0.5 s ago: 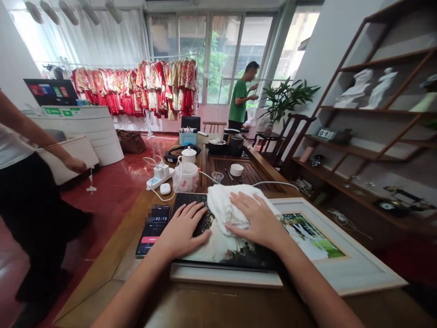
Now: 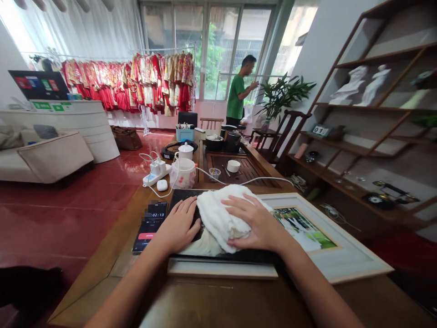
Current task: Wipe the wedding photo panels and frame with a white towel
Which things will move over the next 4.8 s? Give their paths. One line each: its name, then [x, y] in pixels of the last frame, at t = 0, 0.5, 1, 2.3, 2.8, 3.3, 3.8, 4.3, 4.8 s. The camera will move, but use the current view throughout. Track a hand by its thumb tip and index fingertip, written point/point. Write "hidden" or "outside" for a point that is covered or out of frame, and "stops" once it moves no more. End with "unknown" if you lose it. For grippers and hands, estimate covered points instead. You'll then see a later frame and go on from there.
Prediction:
white towel: [229, 215] [226, 223] [228, 224] [234, 216] [234, 220] [234, 221] [236, 219] [238, 216] [230, 221]
right hand: [232, 242]/[223, 212] [239, 246]/[221, 217] [241, 248]/[224, 220] [236, 245]/[229, 212] [236, 243]/[230, 211] [235, 242]/[229, 211] [235, 237]/[229, 208] [235, 234]/[227, 208] [235, 240]/[223, 213]

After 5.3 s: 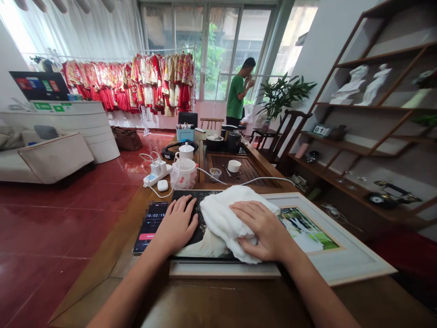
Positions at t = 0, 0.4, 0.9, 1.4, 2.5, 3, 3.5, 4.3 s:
white towel: [236, 220] [233, 222] [237, 219] [240, 217] [242, 216] [242, 216] [240, 220] [245, 218]

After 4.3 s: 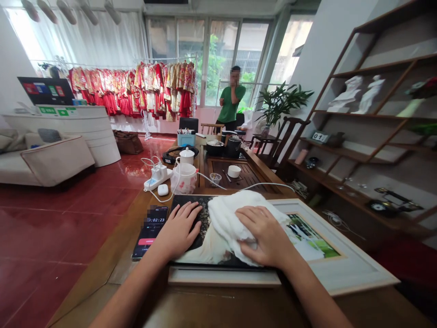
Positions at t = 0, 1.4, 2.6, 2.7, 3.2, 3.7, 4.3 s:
white towel: [244, 223] [241, 222] [242, 219] [244, 219] [236, 223] [237, 222] [244, 221]

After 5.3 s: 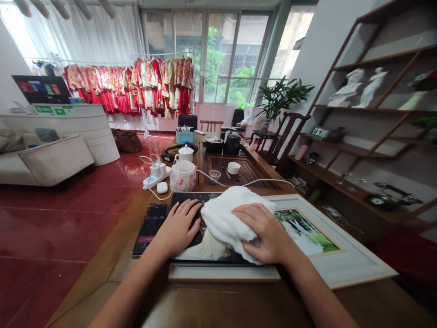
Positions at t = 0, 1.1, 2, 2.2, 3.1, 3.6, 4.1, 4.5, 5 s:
left hand: [200, 221]/[204, 207] [198, 217]/[196, 202] stops
right hand: [246, 239]/[232, 217] [247, 237]/[235, 216] [247, 237]/[234, 215] [246, 235]/[234, 214] [235, 240]/[230, 217] [233, 248]/[227, 221] [235, 241]/[231, 218] [235, 242]/[230, 221] [237, 236]/[233, 216]

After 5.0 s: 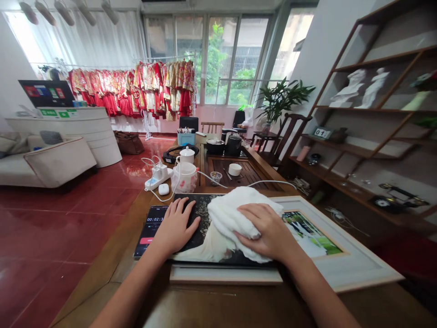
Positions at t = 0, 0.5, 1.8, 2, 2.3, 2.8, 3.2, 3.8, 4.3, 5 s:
white towel: [243, 220] [242, 223] [236, 226] [243, 221] [241, 220] [242, 218] [241, 219] [230, 230] [232, 228] [234, 226]
right hand: [238, 237]/[234, 217] [239, 238]/[232, 217] [240, 243]/[232, 223] [240, 239]/[234, 220] [239, 239]/[234, 221] [239, 239]/[233, 220] [239, 239]/[232, 221] [238, 253]/[227, 230] [239, 249]/[229, 227] [239, 249]/[229, 225]

